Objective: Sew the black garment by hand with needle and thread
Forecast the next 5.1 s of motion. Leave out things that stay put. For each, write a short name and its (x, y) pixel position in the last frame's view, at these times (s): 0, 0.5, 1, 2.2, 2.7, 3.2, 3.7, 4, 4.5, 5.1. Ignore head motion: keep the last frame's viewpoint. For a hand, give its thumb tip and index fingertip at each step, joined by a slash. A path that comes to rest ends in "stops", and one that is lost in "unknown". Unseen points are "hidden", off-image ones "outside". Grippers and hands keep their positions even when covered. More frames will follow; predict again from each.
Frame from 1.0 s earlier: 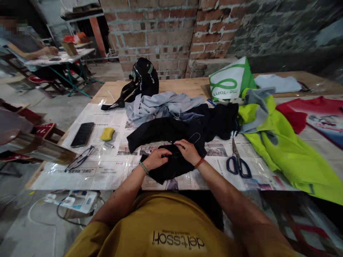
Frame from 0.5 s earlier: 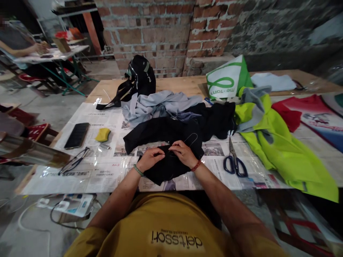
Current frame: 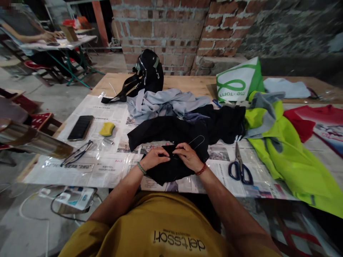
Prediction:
sewing needle with thread: (173, 152) (172, 153) (171, 155) (172, 159) (170, 161) (175, 151) (171, 154) (172, 153) (169, 153) (172, 153)
right hand: (178, 153)/(172, 153) (177, 153)/(171, 154) (177, 154)/(171, 156) (172, 151)/(176, 158) (173, 152)/(176, 158) (178, 153)/(175, 148) (172, 157)/(169, 156) (175, 153)/(173, 153) (171, 153)/(169, 152) (176, 150)/(177, 151)

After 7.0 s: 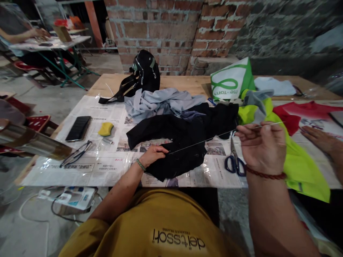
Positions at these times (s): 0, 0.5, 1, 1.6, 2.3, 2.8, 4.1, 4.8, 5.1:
sewing needle with thread: (263, 126) (287, 126) (228, 136) (195, 142) (196, 142) (195, 153) (186, 151) (195, 131) (189, 133)
left hand: (165, 156)/(169, 153) (165, 157)/(170, 154) (165, 157)/(170, 154) (162, 160)/(165, 153) (166, 162)/(164, 161) (163, 174)/(166, 177) (163, 183)/(174, 178) (156, 152)/(154, 152) (150, 144)/(149, 140)
right hand: (262, 126)/(264, 124) (294, 127)/(286, 125) unknown

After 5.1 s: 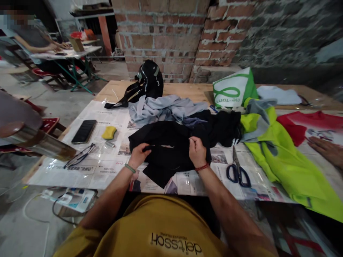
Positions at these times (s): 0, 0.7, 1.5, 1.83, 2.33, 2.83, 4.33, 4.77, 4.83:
sewing needle with thread: (190, 139) (185, 144) (207, 144) (228, 149) hidden hidden (184, 167) (186, 151) (183, 149)
left hand: (151, 149)/(150, 145) (176, 154)/(180, 150) (173, 154)/(173, 154) (173, 153)/(173, 153) (172, 152)/(172, 152) (171, 153)/(174, 151) (170, 165)/(181, 161) stops
right hand: (192, 140)/(190, 138) (186, 146)/(184, 144) (210, 143)/(207, 143) (233, 148)/(230, 149) unknown

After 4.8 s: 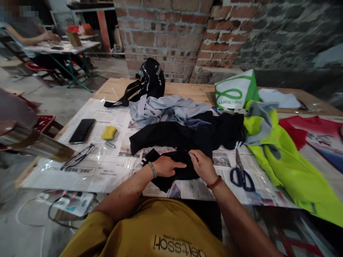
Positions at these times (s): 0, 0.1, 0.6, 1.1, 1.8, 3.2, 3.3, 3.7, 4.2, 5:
sewing needle with thread: (189, 153) (186, 151) (213, 142) (206, 144) (205, 145) (206, 147) (207, 151) (192, 161) stops
left hand: (174, 170)/(186, 166) (174, 170)/(185, 166) (176, 164)/(180, 159) (160, 170)/(165, 170) (145, 163)/(149, 160) (188, 158)/(191, 157) (188, 158)/(191, 158) (186, 157)/(190, 156) (187, 156)/(189, 156) (187, 157)/(190, 159)
right hand: (192, 155)/(188, 154) (188, 153)/(184, 152) (212, 144)/(210, 142) (207, 144)/(206, 143) (206, 145)/(205, 144) (210, 148)/(208, 146) (212, 151)/(209, 149) (196, 167)/(192, 163) (193, 164)/(188, 161) (191, 161)/(191, 157)

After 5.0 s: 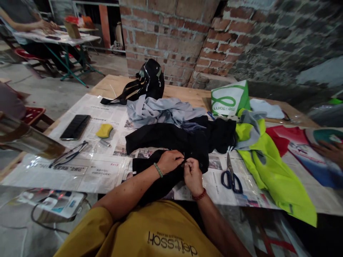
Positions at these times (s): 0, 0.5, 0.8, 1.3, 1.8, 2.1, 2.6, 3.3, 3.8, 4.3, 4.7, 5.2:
sewing needle with thread: (185, 161) (180, 156) (177, 156) (180, 155) (180, 154) (184, 150) (189, 140) (223, 121) (224, 119) (243, 115) (255, 112) (267, 108)
left hand: (182, 159)/(185, 161) (176, 159)/(178, 159) (175, 159)/(178, 160) (176, 160)/(176, 160) (176, 162)/(175, 163) (176, 163)/(175, 163) (176, 162)/(174, 161) (176, 162)/(173, 162) (174, 163)/(174, 161) stops
right hand: (186, 163)/(186, 159) (196, 151)/(192, 152) (177, 154)/(177, 159) (181, 152)/(179, 155) (181, 151)/(181, 157) (187, 144)/(185, 150) (192, 138)/(191, 136) (229, 115)/(227, 117) (231, 115)/(229, 116) (250, 114)/(250, 113) (264, 111)/(264, 110) (275, 107)/(273, 109)

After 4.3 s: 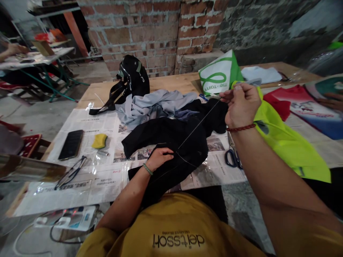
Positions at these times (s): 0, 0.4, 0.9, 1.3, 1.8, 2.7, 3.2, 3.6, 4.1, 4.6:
sewing needle with thread: (230, 90) (241, 83) (253, 75) (202, 106) (174, 146) (177, 147) (176, 149) (177, 150) (178, 150) (174, 153)
right hand: (237, 87)/(237, 86) (251, 79)/(250, 79) (261, 72)/(259, 74) (205, 107)/(202, 107) (178, 146)/(173, 148) (178, 145)/(177, 143) (176, 144)/(175, 144) (176, 144)/(174, 147) (175, 144)/(179, 150) (176, 142)/(175, 148)

